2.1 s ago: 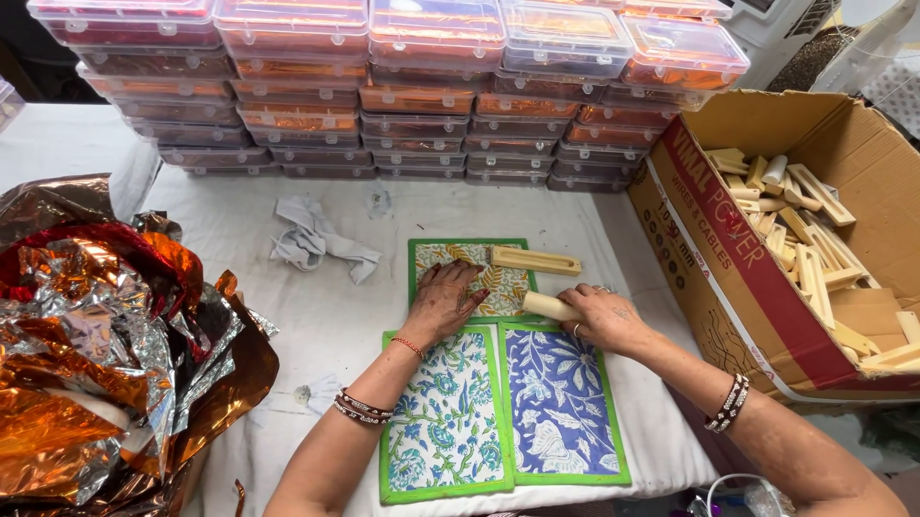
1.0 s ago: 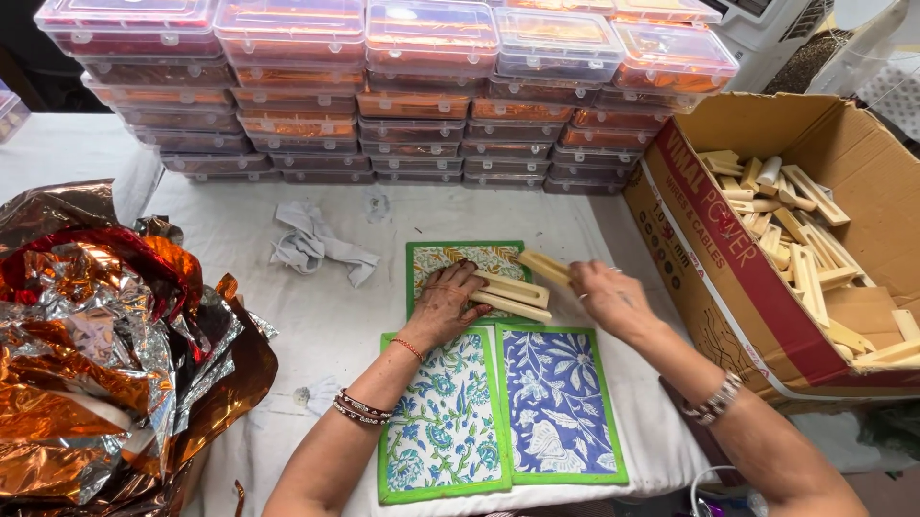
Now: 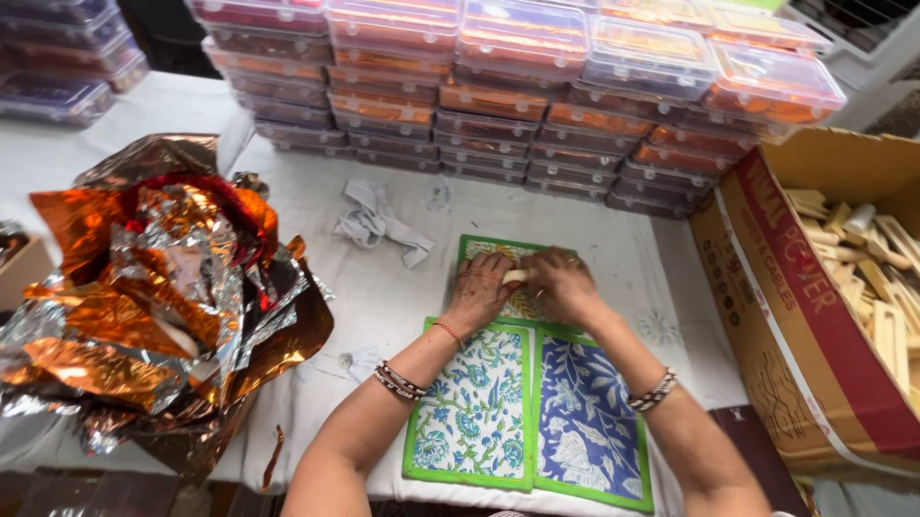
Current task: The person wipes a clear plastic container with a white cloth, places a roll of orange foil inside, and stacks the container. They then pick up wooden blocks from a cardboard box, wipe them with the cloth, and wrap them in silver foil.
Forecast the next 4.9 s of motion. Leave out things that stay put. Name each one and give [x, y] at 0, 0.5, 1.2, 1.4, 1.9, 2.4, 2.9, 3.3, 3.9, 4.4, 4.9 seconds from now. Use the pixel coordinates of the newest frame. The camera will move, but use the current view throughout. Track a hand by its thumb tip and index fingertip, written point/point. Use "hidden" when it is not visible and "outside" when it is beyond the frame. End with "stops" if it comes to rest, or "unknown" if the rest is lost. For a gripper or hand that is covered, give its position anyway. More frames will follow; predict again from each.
pale wooden block with rounded side: [520, 276] [507, 273] [528, 283] [535, 286] [538, 270] [526, 271] [522, 275] [510, 276] [534, 277] [535, 277] hidden
white cloth: [379, 221] [364, 201] [538, 285] [559, 272] [507, 288] [578, 262] [548, 266] [538, 280] [579, 258] [573, 259] [522, 281]
left hand: [517, 286]/[513, 266] [415, 232]/[386, 194] [539, 279]/[538, 272] [544, 308]/[539, 256] [503, 297]/[498, 262] [506, 286]/[497, 263] [515, 293]/[507, 271] [512, 294]/[506, 266] [522, 293]/[509, 271] [521, 297]/[509, 273] [507, 294]/[504, 270]
right hand: [528, 295]/[524, 263] [522, 279]/[523, 256] [530, 296]/[542, 248] [550, 276]/[554, 247] [506, 304]/[500, 269] [577, 258]/[593, 235] [551, 278]/[552, 249] [538, 270]/[541, 246] [573, 257]/[582, 238] [568, 261]/[571, 250] [518, 292]/[521, 255]

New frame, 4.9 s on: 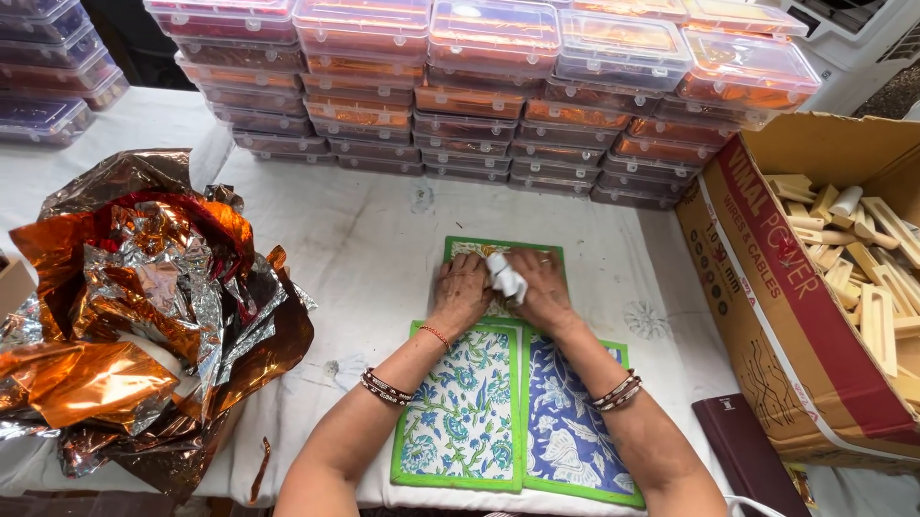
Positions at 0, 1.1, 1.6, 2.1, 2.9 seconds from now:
pale wooden block with rounded side: hidden [474, 265] [490, 274] [512, 238] [529, 244]
white cloth: [506, 279] [510, 277] [524, 277] [545, 261] [544, 252]
left hand: [492, 293]/[488, 269] [494, 258]/[477, 250] [489, 291]/[483, 260] [501, 279]/[493, 263] [529, 290]/[520, 295]
right hand: [503, 290]/[503, 253] [494, 295]/[502, 264] [518, 291]/[525, 258] [543, 249]/[533, 250] [526, 244]/[519, 240]

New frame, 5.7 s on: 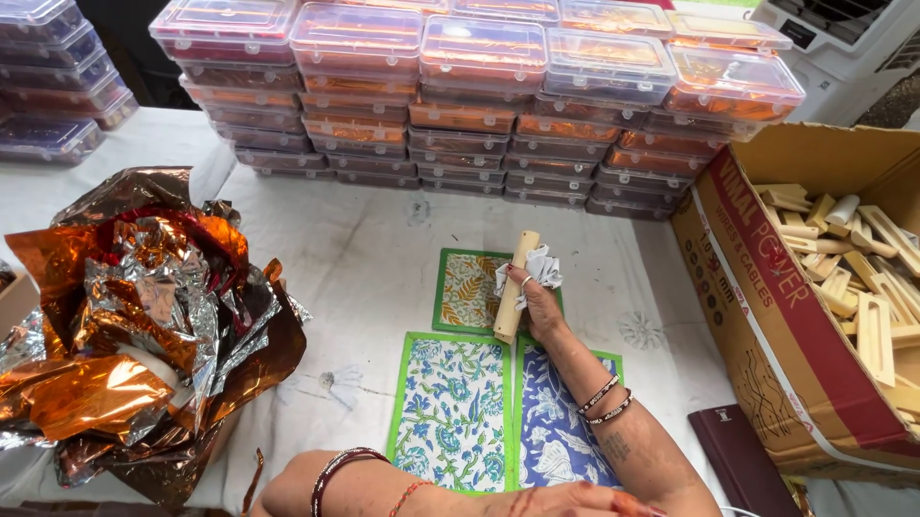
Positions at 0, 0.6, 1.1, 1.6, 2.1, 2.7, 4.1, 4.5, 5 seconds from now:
pale wooden block with rounded side: [516, 284] [515, 269] [453, 271] [509, 284] [498, 246] [526, 282] [481, 254] [455, 268] [512, 281]
white cloth: [535, 271] [532, 292] [496, 287] [574, 259] [532, 267] [561, 258] [511, 292] [497, 291] [576, 261]
left hand: outside [532, 278]/[514, 241] [448, 244]/[431, 250] [502, 293]/[493, 281] [470, 260]/[478, 264] [509, 286]/[506, 294] [495, 263]/[480, 243] [452, 241]/[436, 242] [505, 303]/[490, 283]
right hand: [514, 270]/[509, 268] [502, 290]/[520, 265] [476, 309]/[486, 279] [552, 247]/[558, 246] [566, 259]/[545, 250] [563, 248]/[549, 249] [484, 297]/[492, 267] [477, 307]/[488, 273] [552, 252]/[557, 245]

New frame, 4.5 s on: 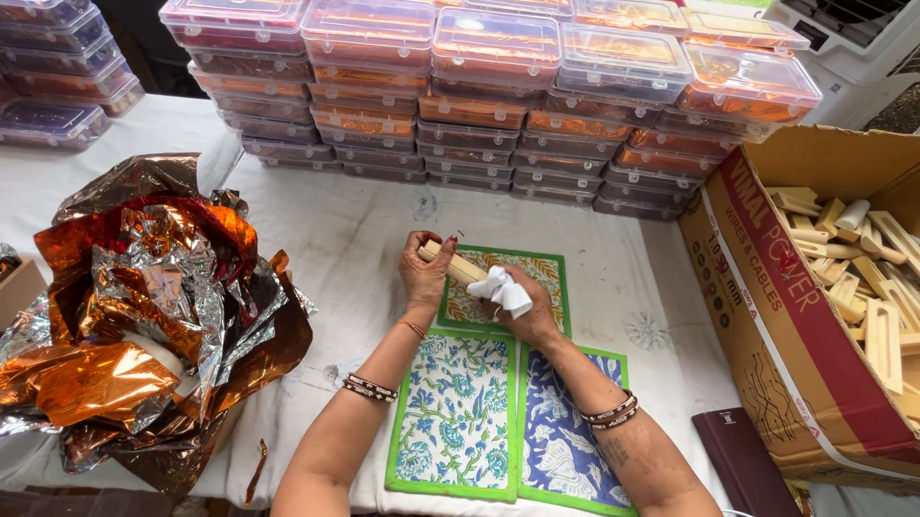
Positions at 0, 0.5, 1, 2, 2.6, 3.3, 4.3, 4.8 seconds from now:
pale wooden block with rounded side: [459, 267] [516, 280] [523, 247] [545, 260] [474, 264] [518, 280] [511, 267] [506, 278]
white cloth: [502, 290] [580, 260] [517, 273] [551, 268] [512, 285] [566, 249] [583, 239] [577, 253]
left hand: [456, 240]/[440, 241] [509, 303]/[494, 282] [511, 308]/[504, 279] [522, 311]/[514, 283] [471, 248]/[454, 232] [509, 306]/[500, 290] [500, 294]/[487, 269] [494, 300]/[482, 273]
right hand: [481, 306]/[492, 272] [557, 251]/[562, 244] [495, 286]/[502, 270] [523, 267]/[525, 261] [493, 300]/[502, 273] [553, 252]/[542, 246] [582, 254]/[646, 232] [544, 258]/[541, 242]

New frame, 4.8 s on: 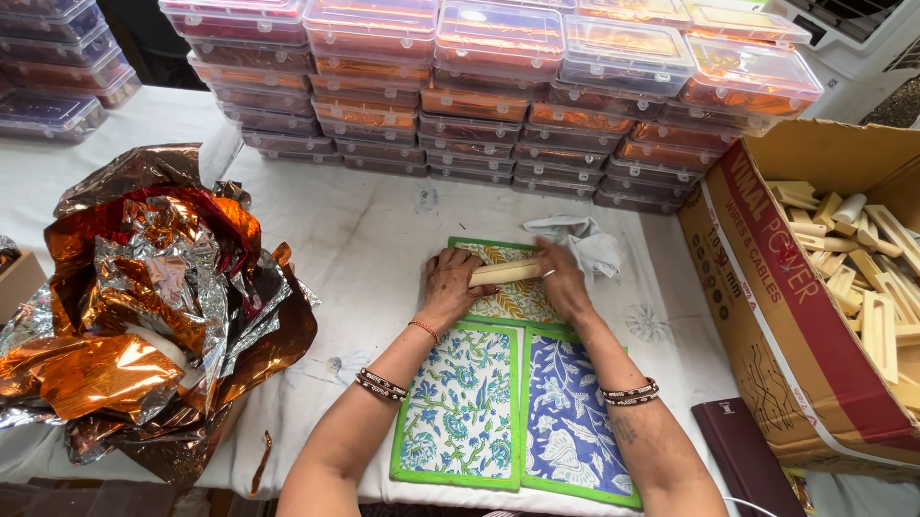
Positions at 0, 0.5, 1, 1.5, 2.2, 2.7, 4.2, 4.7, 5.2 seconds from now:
pale wooden block with rounded side: [507, 271] [497, 274] [504, 269] [488, 271] [488, 273] [492, 272] [523, 240] [505, 239] [528, 246]
silver foil sheet: [165, 237] [165, 237] [165, 237] [165, 237] [168, 268] [164, 228] [450, 247] [463, 273] [466, 270]
left hand: [496, 294]/[484, 267] [494, 290]/[483, 266] [503, 276]/[500, 253] [270, 245]/[231, 218] [119, 256]/[116, 269] [307, 273]/[297, 281] [401, 252]/[394, 222] [472, 304]/[462, 282] [434, 283]/[428, 281]
right hand: [545, 252]/[542, 236] [514, 285]/[511, 258] [515, 282]/[510, 254] [511, 282]/[511, 257] [510, 283]/[510, 258] [512, 283]/[514, 258] [541, 263]/[548, 243] [525, 258]/[536, 243] [534, 266]/[551, 260]

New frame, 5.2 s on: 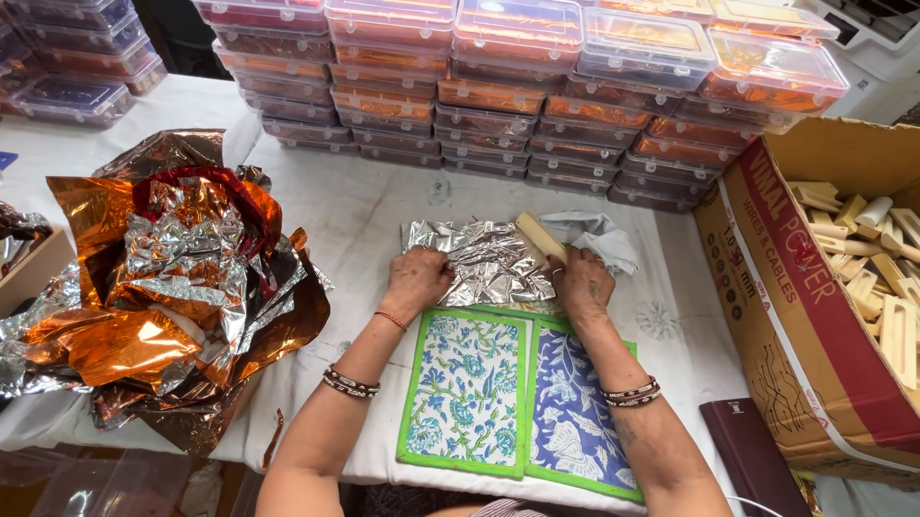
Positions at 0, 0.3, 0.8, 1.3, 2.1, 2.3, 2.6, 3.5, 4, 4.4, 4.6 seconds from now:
pale wooden block with rounded side: [543, 240] [550, 236] [534, 227] [536, 243] [506, 269] [497, 264] [496, 264] [499, 255] [500, 276] stops
silver foil sheet: [480, 261] [481, 261] [475, 253] [488, 253] [502, 242] [501, 244] [501, 243] [486, 237] stops
left hand: [449, 272]/[443, 270] [438, 280]/[434, 264] [492, 286]/[477, 287] [498, 324]/[501, 307] [492, 294]/[498, 282] [481, 310]/[482, 287] [479, 313]/[476, 303] [479, 299]/[483, 294] [479, 286]/[483, 278] [481, 300]/[481, 292] [490, 304]/[484, 295]
right hand: [548, 260]/[565, 255] [559, 257]/[574, 250] [545, 248]/[565, 234] [544, 265]/[560, 259] [516, 281]/[521, 259] [518, 279]/[522, 260] [520, 278]/[521, 258] [523, 270]/[525, 250] [516, 285]/[513, 262] stops

